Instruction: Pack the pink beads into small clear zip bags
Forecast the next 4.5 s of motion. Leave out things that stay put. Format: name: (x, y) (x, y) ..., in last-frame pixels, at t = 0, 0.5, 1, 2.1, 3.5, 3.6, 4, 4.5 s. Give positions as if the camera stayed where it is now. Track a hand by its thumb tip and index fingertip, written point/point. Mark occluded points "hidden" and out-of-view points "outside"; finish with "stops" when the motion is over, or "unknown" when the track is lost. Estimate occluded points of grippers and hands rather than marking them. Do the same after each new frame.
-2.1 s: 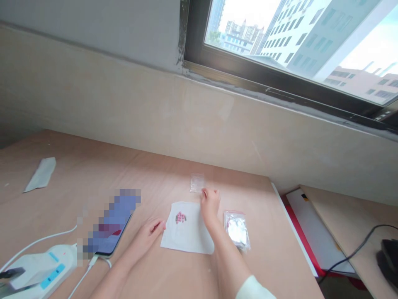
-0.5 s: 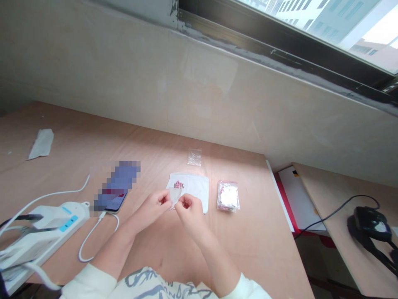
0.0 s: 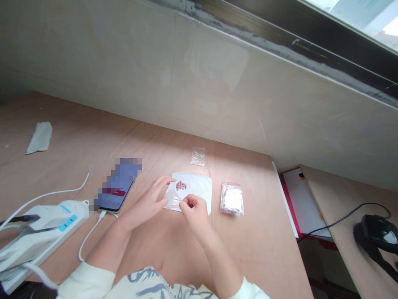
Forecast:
small clear zip bag: (175, 198) (169, 190) stops
right hand: (183, 205)/(184, 211) (185, 189)/(185, 191) (186, 187)/(185, 186) (183, 188)/(182, 188) (181, 187)/(180, 189) (181, 187)/(180, 189) (181, 185)/(180, 184) (179, 187)/(177, 187)

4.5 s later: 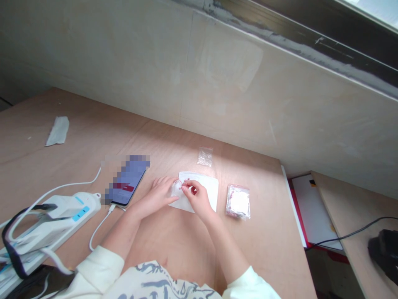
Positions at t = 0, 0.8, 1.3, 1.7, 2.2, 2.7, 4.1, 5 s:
small clear zip bag: (177, 189) (181, 190) (197, 202) (199, 203) (191, 205) (190, 200) (240, 199) (240, 199)
small clear zip bag: (205, 156) (205, 156) (205, 156) (205, 156) (205, 156) (205, 156) (205, 159) (193, 204)
left hand: (178, 196)/(180, 182) (184, 196)/(186, 181) (197, 195)/(196, 198) (201, 197)/(197, 203) (195, 199)/(193, 206) (186, 191)/(186, 197) (177, 182)/(179, 185) (200, 210)/(190, 217)
right hand: (186, 187)/(184, 187) (184, 196)/(183, 194) (210, 200)/(209, 201) (213, 203)/(211, 204) (196, 201)/(196, 205) (193, 201)/(191, 205) (212, 166)/(209, 167) (198, 203)/(199, 210)

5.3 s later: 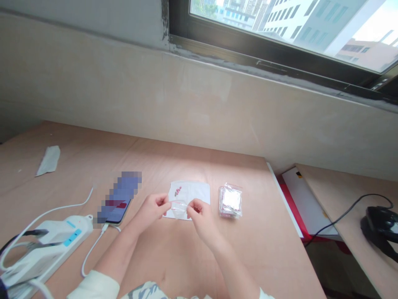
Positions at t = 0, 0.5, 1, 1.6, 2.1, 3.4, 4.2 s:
small clear zip bag: (178, 208) (175, 204) (165, 197) stops
left hand: (174, 205)/(169, 211) (175, 211)/(180, 191) (167, 201)/(169, 186) (169, 199)/(168, 185) stops
right hand: (189, 209)/(191, 214) (184, 201)/(182, 205) (183, 187)/(179, 188) (181, 190)/(178, 192) (178, 192)/(179, 190) (179, 191)/(176, 191) (174, 189)/(172, 189)

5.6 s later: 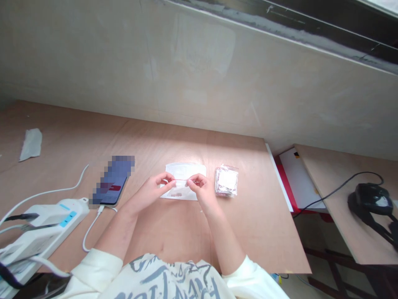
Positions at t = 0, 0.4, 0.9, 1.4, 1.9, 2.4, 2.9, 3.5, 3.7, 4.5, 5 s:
small clear zip bag: (180, 189) (179, 188) (178, 188) (228, 176) (203, 167) (203, 167) (203, 167) (205, 165) (212, 164) (214, 167) (214, 167)
left hand: (176, 181)/(176, 185) (181, 181)/(180, 188) (176, 172)/(176, 178) (162, 182)/(162, 186) (163, 190)/(161, 191) stops
right hand: (188, 180)/(189, 183) (182, 181)/(183, 184) (185, 180)/(185, 185) (231, 173)/(237, 173) (202, 193)/(201, 202) (202, 194)/(201, 201) (202, 192)/(201, 201) (198, 169)/(197, 166) (206, 169)/(204, 168) (205, 189)/(204, 199) (227, 178)/(230, 181)

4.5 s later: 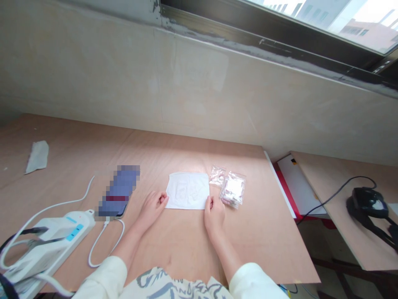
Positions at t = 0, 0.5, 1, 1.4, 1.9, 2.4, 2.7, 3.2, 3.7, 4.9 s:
small clear zip bag: (234, 188) (234, 185) (232, 187) (188, 199) (179, 193) (181, 186) (182, 185) (180, 194) (174, 191) (179, 190)
pile of pink beads: hidden hidden hidden (194, 204) hidden hidden hidden (182, 192) hidden (185, 184)
left hand: (167, 198)/(167, 201) (168, 197)/(168, 200) (170, 192)/(170, 189) (178, 197)/(180, 200) (179, 193)/(173, 206) (181, 190)/(180, 202) (178, 188)/(171, 197) (171, 187)/(174, 192) (165, 189)/(165, 195) (174, 184)/(170, 189)
right hand: (210, 198)/(210, 208) (232, 186)/(234, 188) (234, 186)/(231, 186) (199, 192)/(197, 190) (179, 194)/(180, 201) (183, 189)/(185, 197) (186, 190)/(188, 194) (182, 189)/(181, 188) (186, 190)/(186, 195) (188, 188)/(188, 194)

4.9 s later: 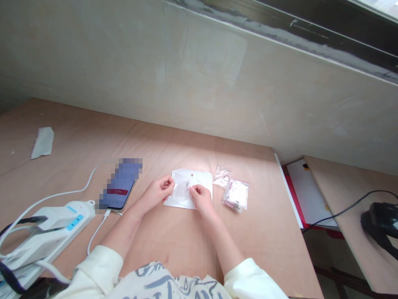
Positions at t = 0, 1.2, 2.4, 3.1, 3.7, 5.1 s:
small clear zip bag: (181, 189) (184, 202) (194, 173) (197, 157) stops
small clear zip bag: (221, 176) (221, 176) (221, 176) (221, 172) (186, 199) (179, 195)
left hand: (176, 183)/(172, 188) (182, 187)/(180, 195) (173, 180)/(175, 183) (168, 185)/(169, 190) (189, 197)/(181, 207) (168, 188)/(169, 193)
right hand: (190, 187)/(190, 193) (195, 189)/(196, 193) (198, 172)/(198, 176) (223, 169)/(219, 168) (190, 197)/(190, 200) (182, 195)/(178, 191)

